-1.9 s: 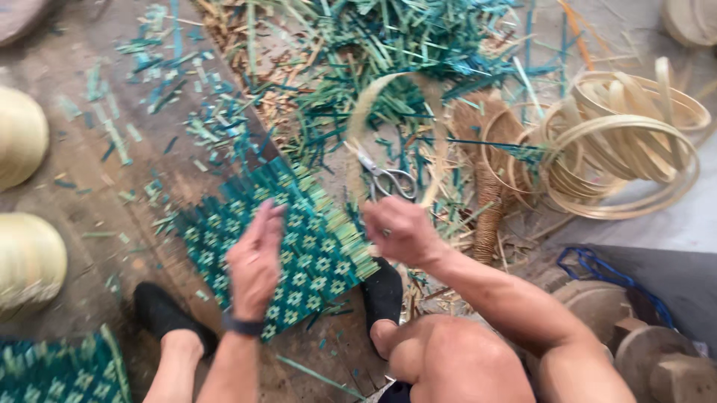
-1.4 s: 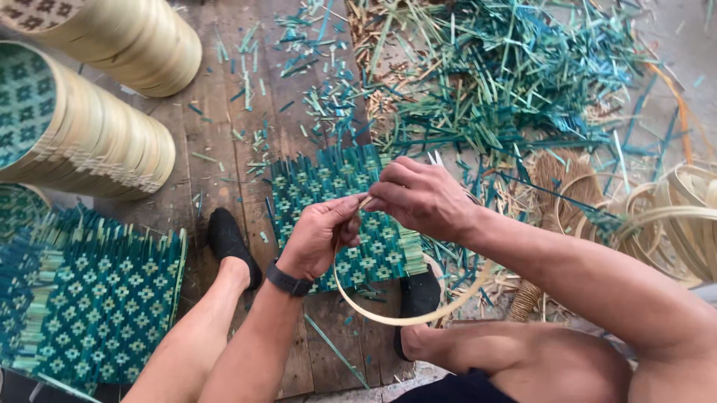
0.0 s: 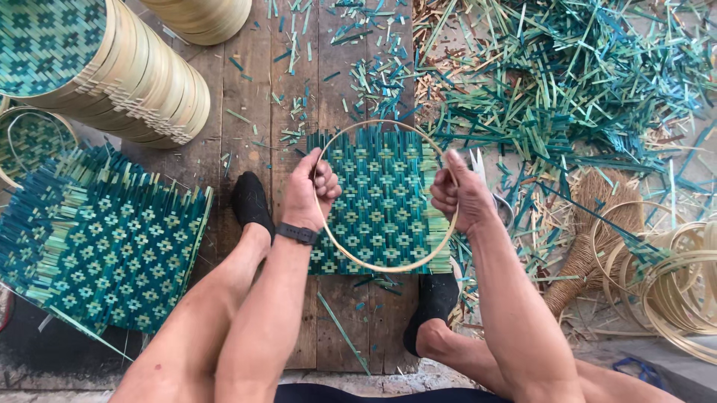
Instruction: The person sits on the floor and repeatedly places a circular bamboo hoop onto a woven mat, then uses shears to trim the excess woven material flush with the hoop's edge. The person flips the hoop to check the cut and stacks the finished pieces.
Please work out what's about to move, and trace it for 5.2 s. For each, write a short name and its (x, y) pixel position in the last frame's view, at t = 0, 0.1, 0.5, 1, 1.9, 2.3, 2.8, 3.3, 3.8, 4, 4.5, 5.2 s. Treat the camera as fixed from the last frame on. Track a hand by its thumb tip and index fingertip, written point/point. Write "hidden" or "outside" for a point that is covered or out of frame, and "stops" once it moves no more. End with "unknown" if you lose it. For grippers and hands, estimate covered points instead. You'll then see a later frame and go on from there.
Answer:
teal patterned woven mat: (379, 201) (379, 201) (379, 201) (379, 201) (379, 201) (379, 201) (379, 201) (379, 201) (379, 201) (367, 199) (364, 205) (366, 209)
bamboo hoop: (387, 196) (384, 193) (367, 194) (364, 203) (366, 206) (365, 211) (373, 206) (368, 212) stops
left hand: (313, 146)/(318, 168) (312, 147)/(318, 168) (309, 181)/(310, 182) (314, 202)/(309, 200) (318, 205)/(313, 200) (318, 207)/(313, 203) (359, 154)/(356, 153) (358, 157)/(355, 155) (360, 160)/(358, 157) (359, 158)/(360, 161) (353, 162)/(361, 165) (360, 155)/(355, 161)
right hand: (454, 150)/(442, 180) (450, 150)/(439, 180) (420, 184)/(421, 173) (412, 194)/(417, 188) (413, 194)/(419, 190) (412, 200)/(415, 196) (345, 249)/(342, 212) (343, 244)/(340, 220) (361, 198)/(358, 182) (376, 156)/(374, 153) (388, 160)/(396, 167) (370, 151)/(378, 158)

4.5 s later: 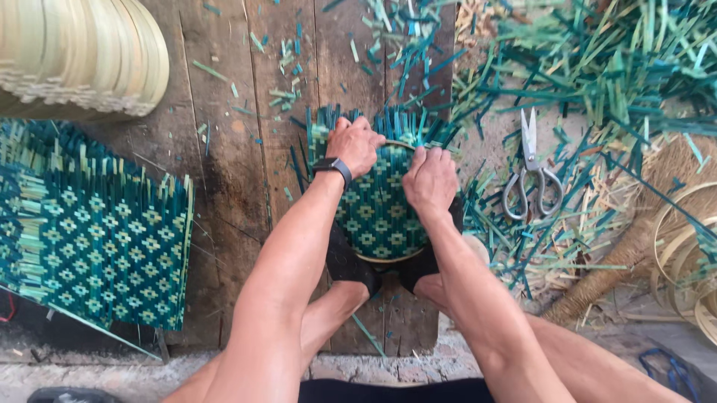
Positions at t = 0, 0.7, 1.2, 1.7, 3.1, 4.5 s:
teal patterned woven mat: (383, 199) (385, 203) (383, 210) (378, 207) (392, 208) (411, 212)
bamboo hoop: (384, 201) (385, 204) (386, 210) (382, 206) (392, 208) (413, 199)
left hand: (372, 147)/(382, 149) (381, 139)/(375, 144) (340, 172)/(335, 166) (329, 181)/(321, 181) (315, 202)/(308, 198) (264, 197)/(251, 189)
right hand: (418, 150)/(427, 157) (395, 134)/(404, 140) (349, 157)/(369, 152) (336, 156)/(369, 159) (508, 251)/(521, 232) (395, 239)/(434, 183)

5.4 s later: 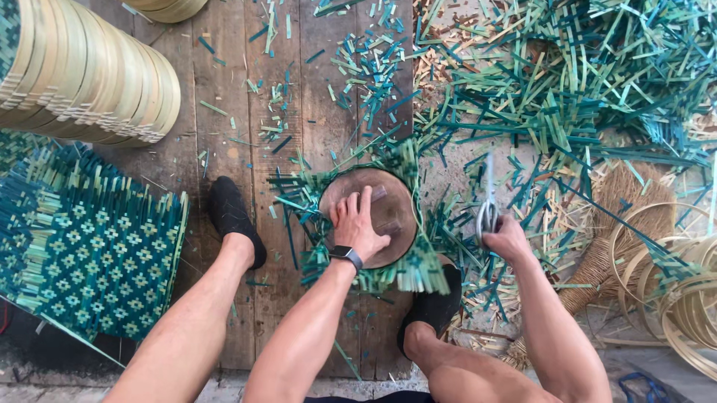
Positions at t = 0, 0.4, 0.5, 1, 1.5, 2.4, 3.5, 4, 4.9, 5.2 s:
metal shears: (488, 204) (436, 217) (438, 215) (445, 209) (447, 206) (445, 202) (411, 190) (412, 189) (424, 189) (432, 199)
left hand: (386, 240)/(366, 186) (385, 241)/(371, 187) (384, 240)/(372, 187) (378, 245)/(379, 192) (366, 251)/(391, 206) (394, 231)/(368, 212) (382, 254)/(374, 221) (382, 244)/(357, 195) (359, 257)/(384, 210) (392, 226)/(346, 207)
right hand: (481, 240)/(496, 226) (436, 236)/(456, 223) (437, 232)/(459, 228) (455, 220)/(465, 210) (451, 220)/(467, 203) (453, 209)/(464, 200) (433, 208)/(443, 183) (432, 196)/(442, 181) (453, 206)/(447, 187) (461, 203)/(457, 193)

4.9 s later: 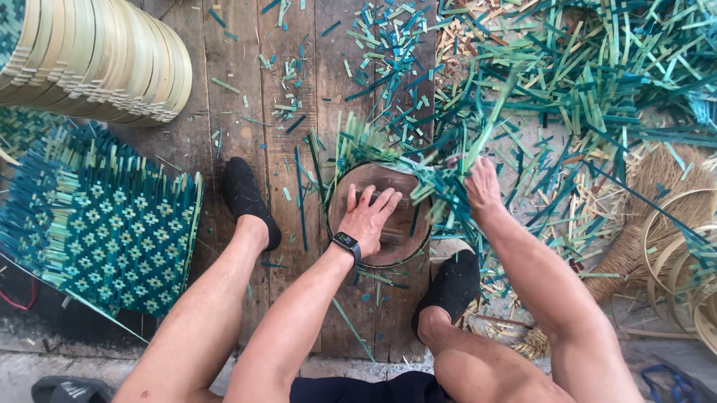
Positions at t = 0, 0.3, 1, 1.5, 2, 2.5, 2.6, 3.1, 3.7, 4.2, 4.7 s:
metal shears: (439, 171) (447, 182) (437, 180) (441, 183) (442, 181) (531, 166) (529, 171) stops
left hand: (370, 242)/(398, 193) (406, 211)/(358, 189) (401, 229)/(373, 183) (390, 244)/(389, 192) (379, 250)/(398, 204) (392, 224)/(379, 191) (393, 223)/(372, 190) (381, 201)/(366, 175) (385, 175)/(380, 169) (368, 173)/(363, 170) (336, 203)/(331, 203)
right hand: (469, 190)/(464, 170) (478, 187)/(474, 176) (464, 193)/(471, 178) (460, 199)/(465, 186) (467, 196)/(468, 180) (504, 190)/(547, 182) (506, 196)/(551, 183) (557, 184)/(535, 185) (425, 207)/(429, 204) (425, 206)/(433, 204) (434, 212)/(437, 205)

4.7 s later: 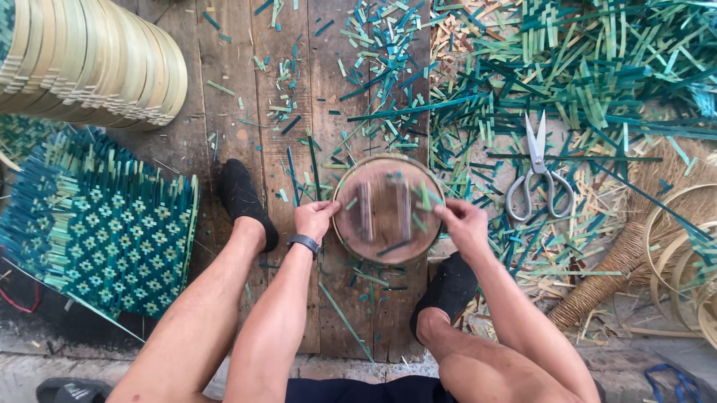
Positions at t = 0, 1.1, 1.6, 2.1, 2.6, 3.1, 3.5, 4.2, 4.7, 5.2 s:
teal patterned woven mat: hidden hidden (331, 172) (343, 183) (383, 199) (383, 196) (365, 183) (363, 142) outside outside
bamboo hoop: (388, 209) (392, 171) (331, 172) (343, 183) (383, 199) (383, 196) (365, 183) (363, 142) outside outside
round wooden mold with two feet: (388, 209) (402, 175) (457, 204) (384, 182) stops
left hand: (337, 201)/(332, 201) (364, 221)/(346, 209) (276, 180)/(274, 173) (275, 168)/(279, 164) (327, 184)/(326, 173) (328, 184)/(326, 173) (313, 152)/(309, 143) (323, 210)/(334, 195) outside outside
right hand: (435, 209)/(438, 201) (392, 191)/(419, 170) (500, 205)/(458, 193) (448, 203)/(441, 199) (434, 181)/(444, 178) (456, 173)/(458, 173) (493, 205)/(505, 196) (432, 241)/(432, 237) stops

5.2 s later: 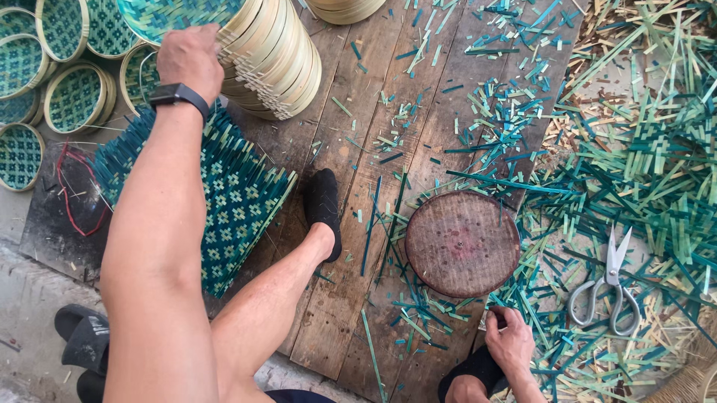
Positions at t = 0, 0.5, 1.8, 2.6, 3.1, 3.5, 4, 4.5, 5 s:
teal patterned woven mat: (181, 9) (179, 26) hidden hidden hidden hidden hidden hidden hidden
bamboo hoop: (184, 9) (181, 26) hidden hidden hidden hidden hidden hidden hidden
teal patterned woven mat: (220, 204) (220, 204) (218, 190) (361, 177) (473, 237) (461, 235) (459, 233) stops
left hand: (213, 47)/(215, 21) (254, 239)/(236, 219) (275, 245)/(236, 216) (309, 256)/(315, 234) (423, 266)/(422, 245) (401, 227)/(394, 217) (410, 230)/(393, 204) (443, 296)/(473, 258) (440, 297)/(473, 258)
right hand: (493, 313)/(493, 310) (469, 290)/(460, 297) (459, 313)/(456, 309) (521, 278)/(496, 276) (521, 272)/(518, 263) (517, 265)/(515, 257) (519, 264)/(520, 257) (581, 271)/(577, 270) (712, 398)/(711, 398)

